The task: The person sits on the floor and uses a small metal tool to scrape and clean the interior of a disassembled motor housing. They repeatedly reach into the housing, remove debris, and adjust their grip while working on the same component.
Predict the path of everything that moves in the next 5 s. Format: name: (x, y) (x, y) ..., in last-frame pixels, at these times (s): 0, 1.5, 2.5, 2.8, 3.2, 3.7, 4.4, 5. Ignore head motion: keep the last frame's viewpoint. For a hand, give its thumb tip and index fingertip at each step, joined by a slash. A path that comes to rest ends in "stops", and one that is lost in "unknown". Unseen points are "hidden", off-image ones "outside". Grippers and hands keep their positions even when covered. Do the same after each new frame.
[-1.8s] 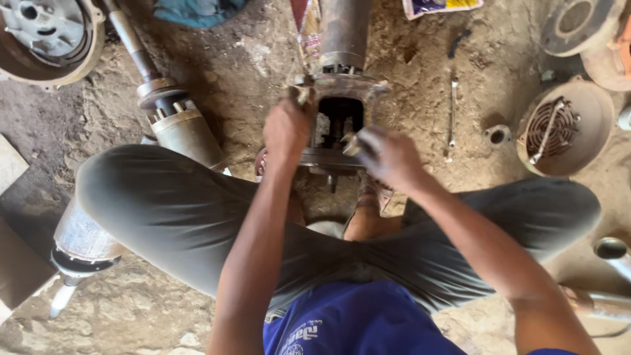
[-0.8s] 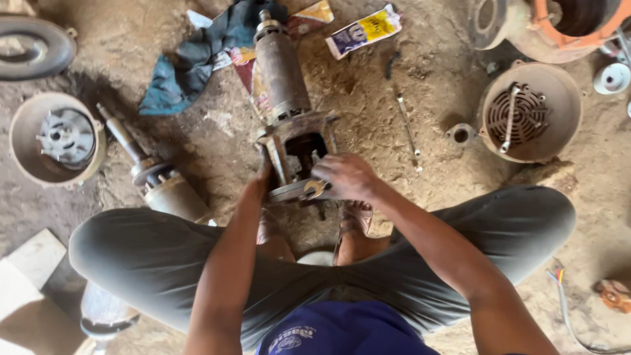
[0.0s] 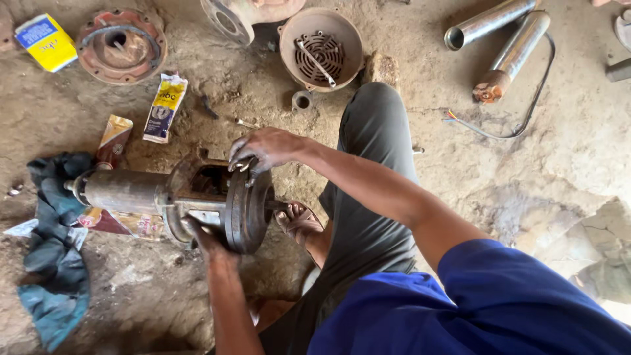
rusty motor housing with rotor: (182, 199) (193, 183) (209, 200) (210, 190) (207, 181) (196, 163) (191, 140) (194, 134)
small steel wrench: (246, 163) (201, 145) (238, 166) (241, 119) (224, 126) (228, 79) (255, 73) (232, 122)
left hand: (183, 218)/(220, 211) (187, 170)/(206, 173) (220, 212)/(245, 218) (229, 195)/(253, 196) (221, 161)/(248, 168) (257, 156)/(247, 154) (241, 154)/(237, 154) (203, 157)/(236, 156)
right hand: (250, 180)/(220, 169) (210, 149)/(213, 145) (224, 170)/(247, 172) (226, 116)/(233, 125) (219, 126)/(216, 121) (205, 78)/(204, 79) (233, 66)/(237, 81) (240, 127)/(237, 134)

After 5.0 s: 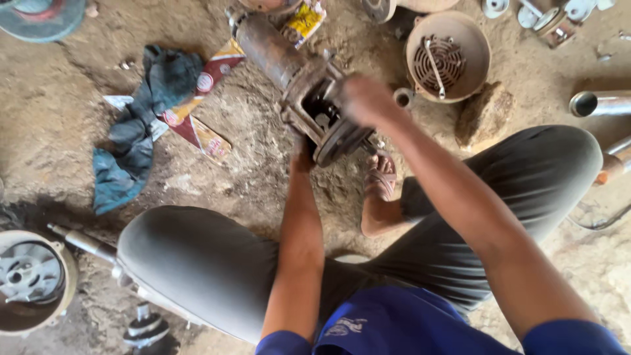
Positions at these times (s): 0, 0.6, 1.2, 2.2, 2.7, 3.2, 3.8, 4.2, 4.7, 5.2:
rusty motor housing with rotor: (309, 87) (302, 89) (292, 148) (272, 172) stops
small steel wrench: (345, 91) hidden hidden (307, 147) hidden hidden (309, 143) (310, 172) (326, 175) (327, 175)
left hand: (295, 110)/(318, 122) (301, 118)/(321, 132) (276, 170)/(291, 178) (287, 200)/(277, 206) (277, 177)/(274, 182) (272, 181)/(268, 177) (242, 171)/(242, 146) (249, 192)/(249, 164) (251, 190)/(253, 168) (247, 187)/(245, 169)
right hand: (350, 99)/(343, 104) (315, 127)/(321, 136) (291, 193)/(295, 195) (294, 160)/(293, 156) unknown

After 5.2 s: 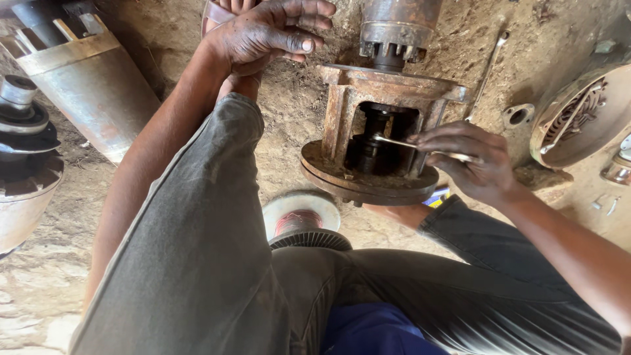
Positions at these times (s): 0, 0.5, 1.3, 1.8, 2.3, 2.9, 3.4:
small steel wrench: (426, 148) (430, 143) (399, 153) (456, 121) (439, 155) (428, 151) (416, 137)
left hand: (310, 48)/(326, 14) (309, 42)/(323, 5) (313, 55)/(331, 21) (310, 52)/(330, 23) (309, 32)/(327, 16) (305, 27)/(321, 18) (303, 23)/(320, 16)
right hand: (423, 160)/(424, 151) (431, 153)/(431, 142) (388, 156)/(377, 139) (451, 121)/(441, 128) (442, 172)/(430, 157) (425, 163)/(413, 149) (398, 149)/(397, 134)

